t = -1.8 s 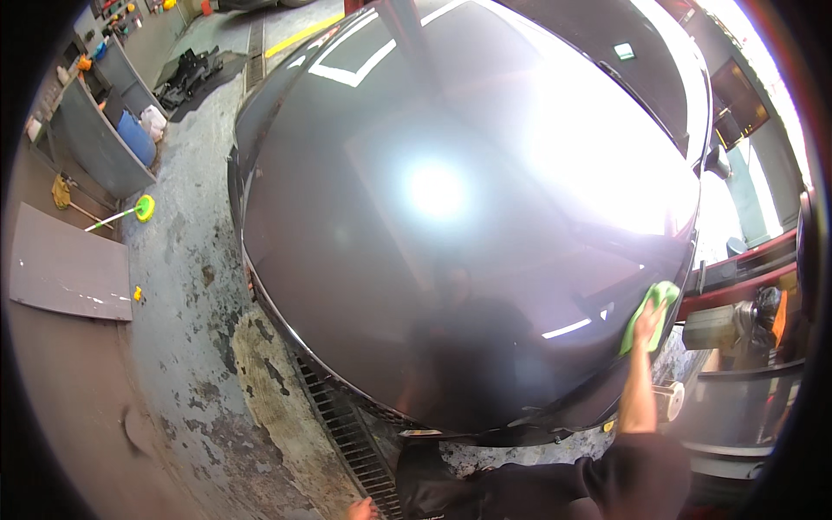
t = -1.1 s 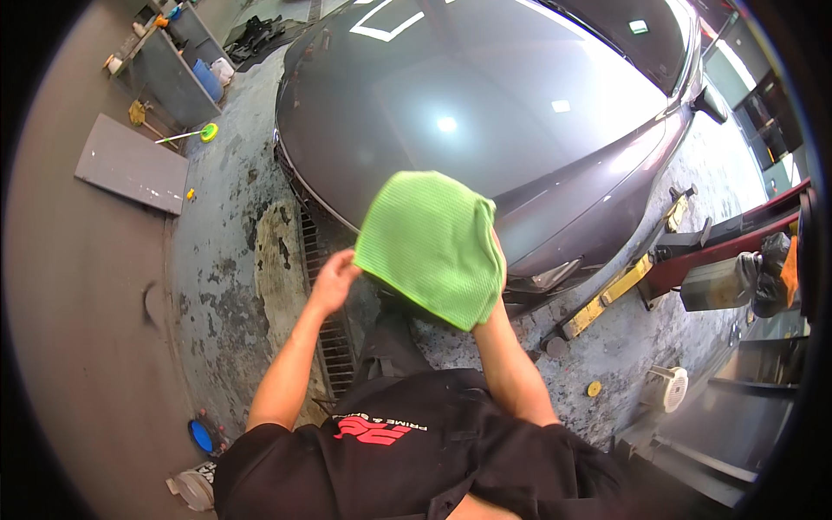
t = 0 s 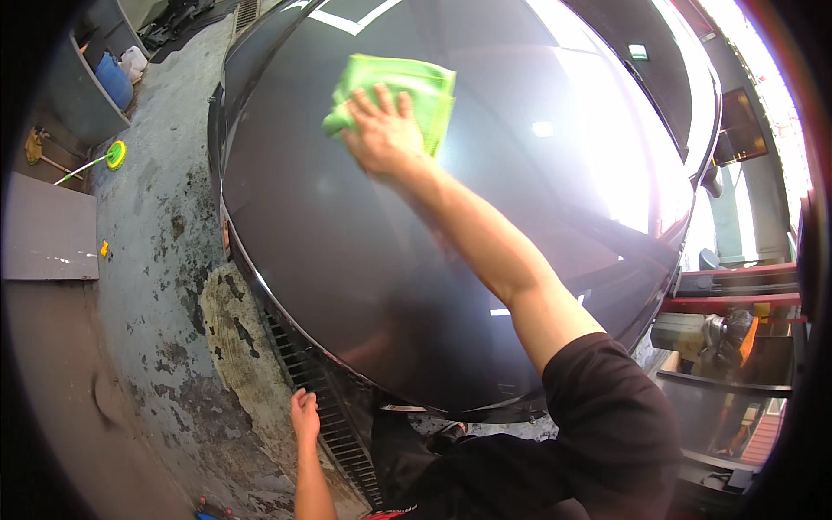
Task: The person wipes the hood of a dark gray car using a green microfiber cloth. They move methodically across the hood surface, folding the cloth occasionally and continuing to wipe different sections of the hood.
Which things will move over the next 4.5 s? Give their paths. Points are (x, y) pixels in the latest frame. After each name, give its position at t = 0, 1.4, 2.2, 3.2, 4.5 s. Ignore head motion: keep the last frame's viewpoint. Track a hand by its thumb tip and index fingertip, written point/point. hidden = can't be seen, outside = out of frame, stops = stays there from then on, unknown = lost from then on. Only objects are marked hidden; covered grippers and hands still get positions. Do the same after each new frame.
green microfiber cloth: (397, 97) (608, 325) (596, 363) (566, 380) (497, 383)
left hand: (311, 395)/(304, 391) (341, 417)/(331, 412) (395, 456)/(378, 449) (625, 368)/(625, 354) (611, 343)/(620, 319)
right hand: (358, 130)/(367, 96) (582, 321)/(602, 308) (572, 368)/(601, 353) (555, 386)/(580, 371) (513, 376)/(500, 372)

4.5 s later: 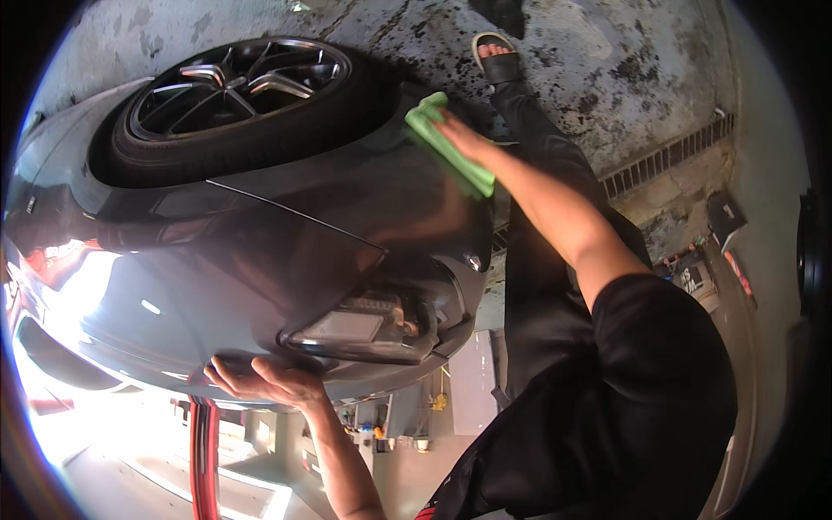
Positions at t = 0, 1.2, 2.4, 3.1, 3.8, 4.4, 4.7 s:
green microfiber cloth: (446, 143) (175, 344) (247, 300) (307, 235) (177, 285) (36, 293) (56, 318)
left hand: (252, 361)/(211, 356) (237, 448)/(209, 416) (122, 361)/(113, 359) (118, 332)/(103, 344) (120, 342)/(105, 356) (133, 333)/(117, 343) unknown
right hand: (422, 118)/(425, 107) (245, 382)/(192, 375) (329, 359)/(249, 349) (249, 243)/(248, 170) (230, 335)/(177, 326) (46, 319)/(36, 308) (77, 339)/(63, 336)

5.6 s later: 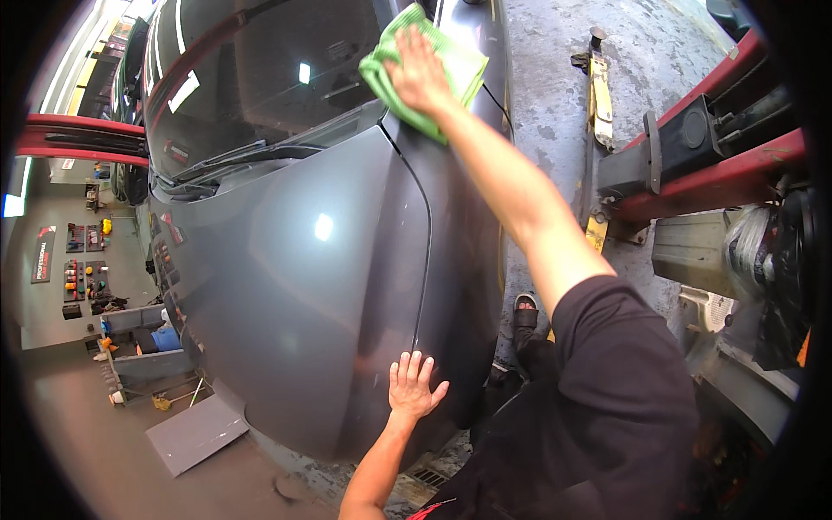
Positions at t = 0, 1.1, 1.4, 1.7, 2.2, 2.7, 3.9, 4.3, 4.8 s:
green microfiber cloth: (426, 70) (450, 267) (455, 221) (471, 85) (457, 187) (467, 220) (487, 148) (478, 242) (482, 246)
left hand: (445, 381)/(430, 357) (442, 377)/(426, 354) (438, 377)/(423, 354) (437, 381)/(423, 360) (439, 393)/(414, 356) (402, 138)/(380, 97) (406, 121)/(370, 83) stops
right hand: (383, 68)/(402, 37) (425, 302)/(421, 259) (418, 247)/(429, 200) (445, 70)/(466, 43) (433, 230)/(431, 182) (436, 254)/(442, 200) (484, 127)/(511, 113) (447, 251)/(485, 214) (445, 252)/(463, 211)

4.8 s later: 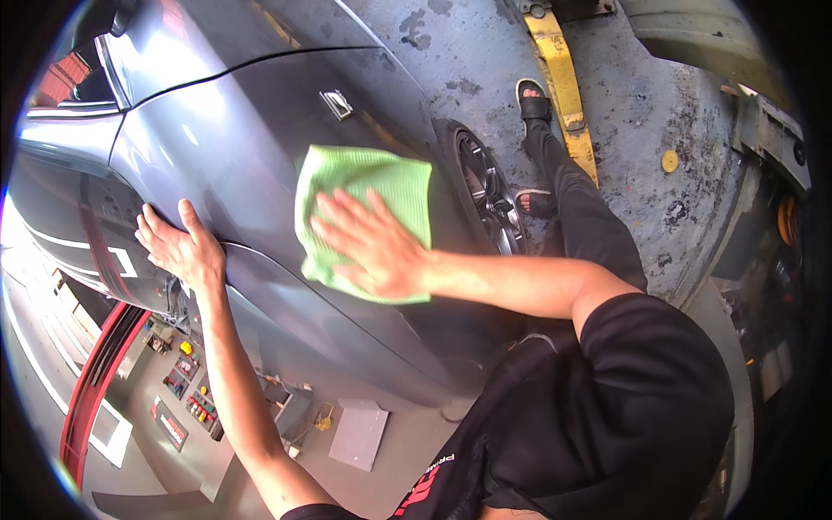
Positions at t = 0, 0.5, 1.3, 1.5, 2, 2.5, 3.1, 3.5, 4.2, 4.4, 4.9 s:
green microfiber cloth: (365, 214) (388, 188) (356, 108) (350, 104) (343, 102) (378, 111) (375, 99) (378, 136) (377, 127) stops
right hand: (329, 262)/(307, 208) (360, 197)/(359, 154) (328, 113)/(327, 88) (334, 111)/(333, 86) (331, 88)/(330, 75) (372, 116)/(354, 88) (383, 102)/(346, 88) (366, 173)/(341, 135) (374, 139)/(362, 108) (372, 137)/(358, 111) (383, 129)/(361, 114)

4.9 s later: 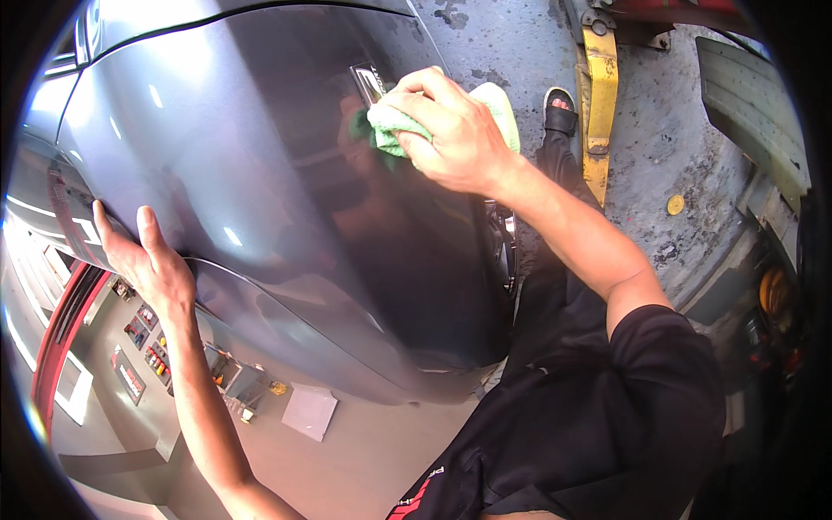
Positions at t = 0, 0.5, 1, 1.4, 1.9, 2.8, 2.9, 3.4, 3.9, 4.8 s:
green microfiber cloth: (410, 123) (412, 113) (404, 124) (443, 106) (421, 108) (416, 120) (406, 109) (400, 113) (392, 95) (413, 122)
right hand: (411, 130)/(388, 106) (407, 126)/(392, 106) (402, 129)/(385, 112) (437, 115)/(426, 83) (415, 128)/(400, 101) (395, 101)/(397, 91) (388, 90)/(391, 79) (383, 87)/(383, 75) (376, 80)/(377, 66) (384, 97)/(396, 91)

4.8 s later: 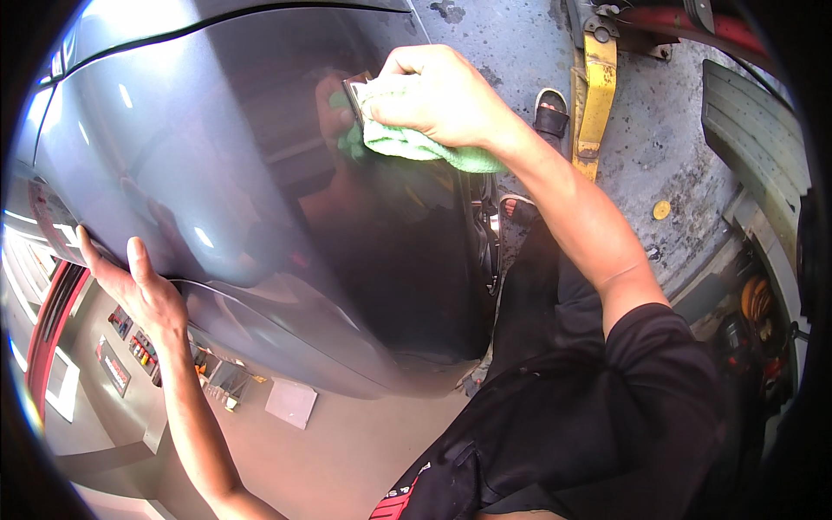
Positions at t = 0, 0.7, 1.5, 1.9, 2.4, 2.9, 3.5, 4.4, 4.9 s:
green microfiber cloth: (406, 135) (392, 124) (420, 99) (447, 98) (430, 130) (428, 136) (422, 131) (412, 86) (397, 99)
right hand: (376, 109)/(390, 100) (360, 107)/(374, 91) (394, 111)/(389, 89) (392, 132)/(382, 114) (400, 139)/(389, 125) (388, 139)/(383, 128) (390, 140)/(376, 129) (395, 86)/(397, 49) (377, 152)/(370, 103)

